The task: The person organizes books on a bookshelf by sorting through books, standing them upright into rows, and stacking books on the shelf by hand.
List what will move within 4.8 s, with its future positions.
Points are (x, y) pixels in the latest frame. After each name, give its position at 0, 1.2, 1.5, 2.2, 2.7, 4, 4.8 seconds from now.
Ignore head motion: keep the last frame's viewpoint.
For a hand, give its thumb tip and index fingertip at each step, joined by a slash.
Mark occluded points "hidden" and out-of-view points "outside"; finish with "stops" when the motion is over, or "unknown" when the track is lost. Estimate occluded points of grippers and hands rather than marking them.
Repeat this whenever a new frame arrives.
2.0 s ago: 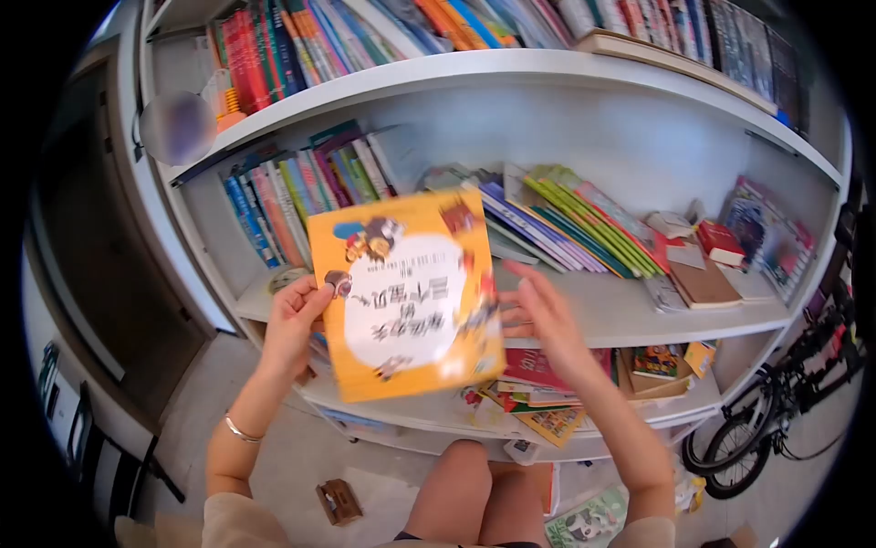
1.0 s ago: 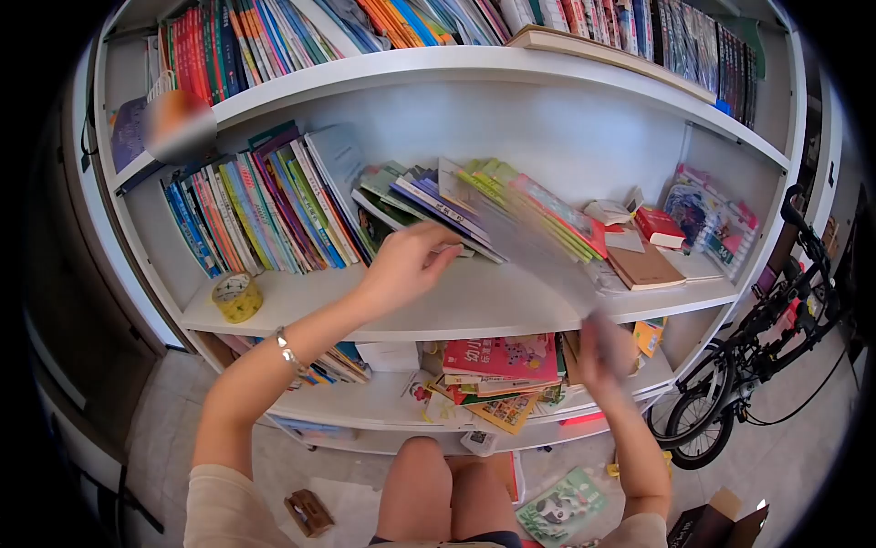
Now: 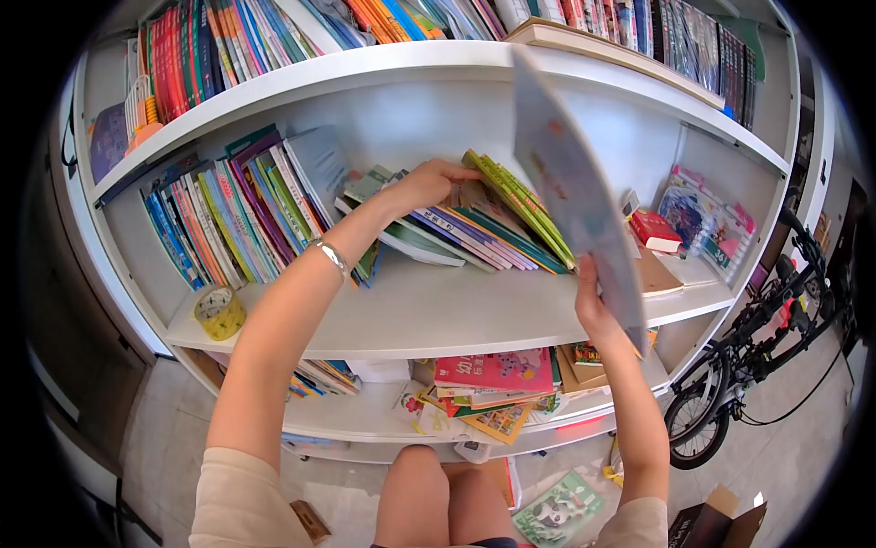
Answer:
yellow picture book: (575, 192) (479, 201) (474, 200) (477, 204) (419, 178) (402, 181) (410, 184)
bunch of white, purple and teal books: (458, 229) (458, 229) (439, 223) (437, 221) (392, 194) (365, 199) (373, 198)
stack of lime-green books with a red top cover: (520, 205) (522, 206) (524, 209) (530, 210) (527, 231) stops
left hand: (447, 190)/(481, 177) (455, 186)/(458, 177) (416, 255)/(408, 255) (407, 229)/(409, 219) (347, 184)/(333, 170) (336, 186)/(299, 156) (319, 186)/(328, 164)
right hand: (574, 265)/(580, 234) (475, 245)/(503, 203) (495, 275)/(507, 212) (494, 272)/(506, 211) (379, 249)/(415, 196) (374, 264)/(423, 184) (388, 249)/(437, 185)

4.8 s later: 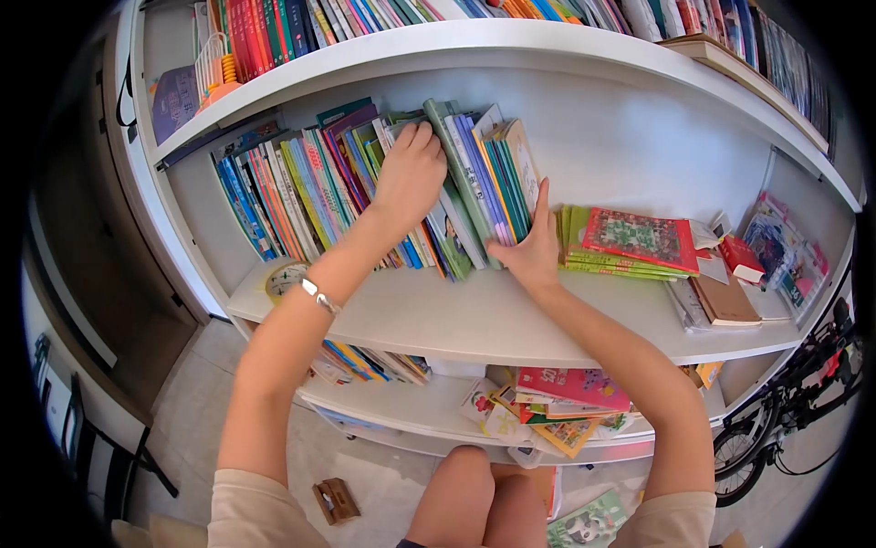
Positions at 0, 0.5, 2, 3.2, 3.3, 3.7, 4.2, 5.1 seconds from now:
bunch of white, purple and teal books: (482, 188) (513, 184) (426, 192) stops
green book with scarecrow cover: hidden (472, 200) (313, 339) (363, 346) (363, 346) (361, 348) (317, 342) (294, 245)
green book with mermaid cover: hidden hidden (385, 202) (370, 185) (360, 200) (323, 299) (387, 347) (391, 241)
left hand: (427, 168)/(437, 145) (457, 174)/(454, 174) (291, 379)/(289, 350) (343, 358)/(346, 333) (344, 357)/(346, 333) (339, 356)/(346, 334) (330, 354)/(343, 342) (326, 293)/(320, 257)
right hand: (495, 244)/(552, 183) (507, 239)/(566, 184) (460, 216)/(473, 177) (345, 141)/(365, 147) (332, 149)/(355, 153) (292, 215)/(317, 237) (365, 295)/(390, 280) (430, 275)/(454, 215)

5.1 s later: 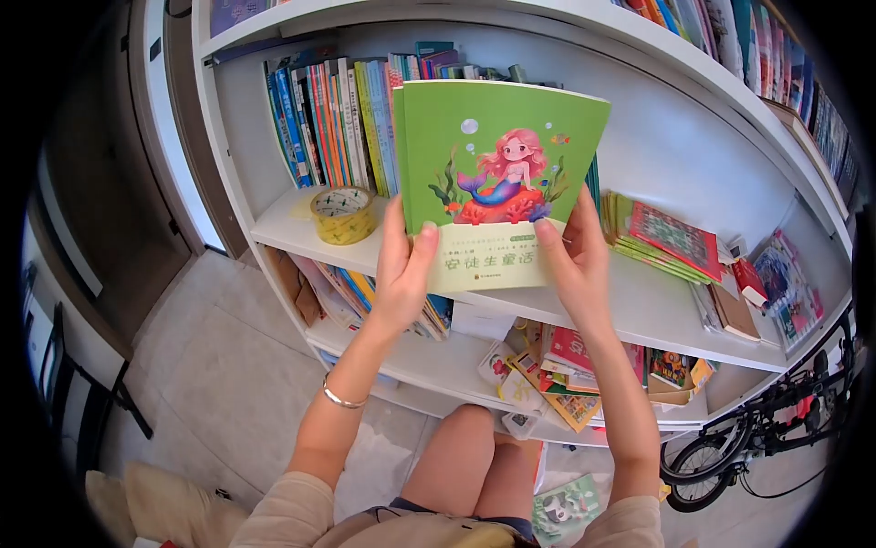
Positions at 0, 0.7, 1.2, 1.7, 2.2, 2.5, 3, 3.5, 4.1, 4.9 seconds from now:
bunch of white, purple and teal books: (591, 178) (591, 178) (591, 178) (591, 178) (591, 178) (591, 178) (557, 149) (569, 160) (567, 156) (604, 157)
green book with scarecrow cover: (400, 164) hidden hidden hidden (551, 348) (563, 349) (557, 344) hidden hidden hidden
green book with mermaid cover: (495, 185) (492, 196) (490, 195) (488, 195) (541, 298) stops
left hand: (430, 224)/(420, 184) (449, 224)/(438, 198) (447, 222)/(435, 197) (441, 220)/(434, 199) (553, 338)/(560, 355) (559, 333)/(563, 351) (539, 244)/(567, 204) (539, 226)/(579, 218) (531, 145)/(493, 90) (578, 165)/(570, 103)
right hand: (540, 226)/(567, 176) (517, 266)/(538, 214) (515, 271)/(542, 218) (520, 266)/(549, 211) (598, 279)/(590, 264) (590, 253)/(602, 212) (568, 230)/(602, 183) (589, 207)/(598, 191) (597, 176)/(556, 187) (605, 182)/(581, 187)

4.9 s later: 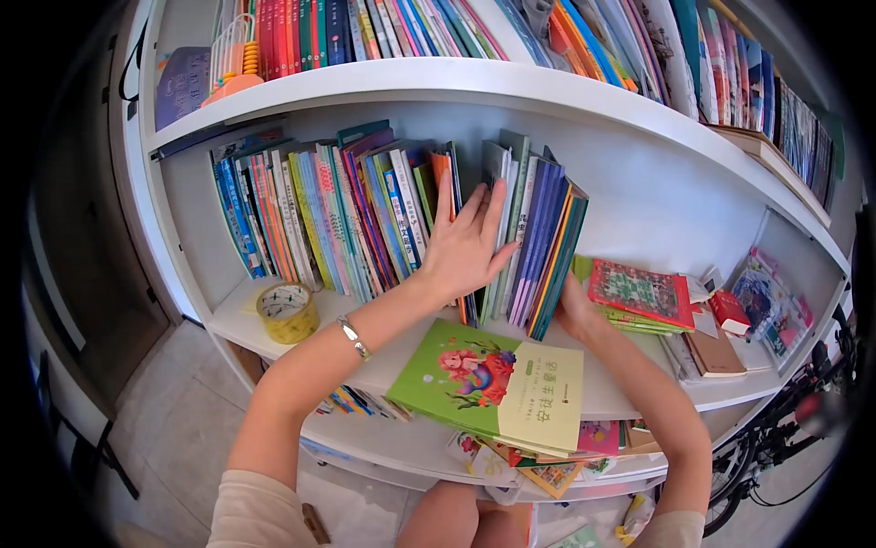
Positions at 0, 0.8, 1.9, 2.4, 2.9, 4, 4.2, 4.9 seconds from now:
bunch of white, purple and teal books: (535, 237) (516, 229) (495, 238) (516, 237) (509, 242) (499, 243) stops
green book with Red Riding Hood cover: hidden (429, 208) hidden (441, 248) (448, 244) (369, 295) (389, 388) (454, 368)
orange book: (443, 185) (449, 197) (432, 237) (463, 225) (462, 237) (426, 224) (428, 233) (512, 325)
left hand: (514, 245)/(496, 180) (504, 291)/(547, 261) (405, 244)/(416, 218) (436, 222)/(451, 202) (428, 224)/(426, 223) (319, 292)/(328, 288) (316, 424)/(322, 413) (461, 428)/(485, 398)
right hand: (551, 253)/(527, 261) (552, 249)/(518, 256) (514, 287)/(547, 238) (531, 274)/(562, 245) (528, 278)/(558, 242) (459, 283)/(458, 274) (453, 291)/(456, 273) (606, 394)/(589, 376)

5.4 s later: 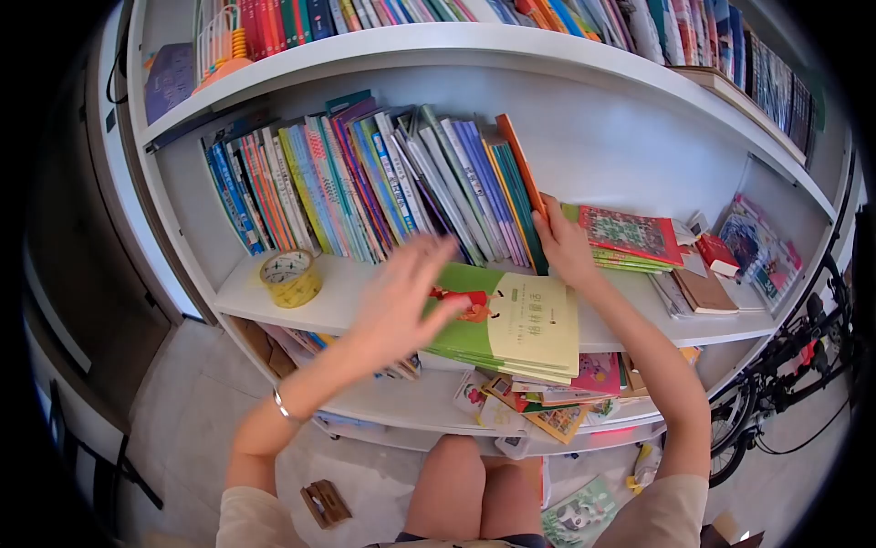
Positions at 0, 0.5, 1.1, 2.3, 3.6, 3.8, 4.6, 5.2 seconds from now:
stack of lime-green books with a red top cover: (626, 238) (626, 238) (626, 238) (612, 236) (536, 187) (540, 192) (535, 190) (526, 193)
left hand: (463, 316)/(458, 248) (464, 198)/(437, 145) (454, 197)/(470, 164) (518, 271)/(550, 257) (466, 224)/(465, 212) (424, 192)/(403, 199) (419, 161)/(402, 181) (443, 182)/(420, 201)
right hand: (537, 217)/(539, 196) (536, 230)/(537, 208) (524, 236)/(521, 219) (618, 269)/(600, 218) (567, 204)/(549, 213) (578, 207)/(567, 216) (575, 212)/(572, 214) (559, 207)/(557, 210)

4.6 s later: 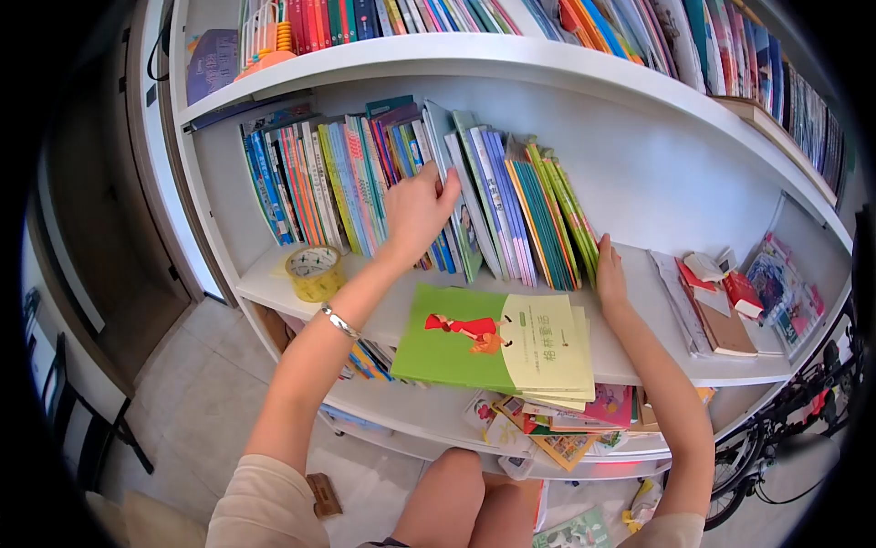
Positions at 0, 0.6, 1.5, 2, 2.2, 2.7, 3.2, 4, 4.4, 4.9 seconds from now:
bunch of white, purple and teal books: (504, 207) (503, 210) (511, 206) (511, 206) (511, 206) (499, 226) (496, 223) (493, 230) (493, 230) hidden
left hand: (454, 172)/(436, 190) (477, 195)/(452, 212) (496, 289)/(538, 280) (460, 224)/(461, 201) (435, 192)/(429, 173) (454, 215)/(441, 170) (441, 209)/(410, 162) (432, 190)/(396, 144) (451, 219)/(442, 167) (450, 214)/(445, 172)
right hand: (606, 239)/(603, 240) (590, 232)/(588, 234) (597, 227)/(585, 233) (601, 231)/(599, 236) (605, 218)/(600, 223) (436, 155)/(459, 153) (415, 129)/(444, 138) (362, 124)/(374, 94) (353, 125)/(387, 116) (268, 139)/(287, 114)

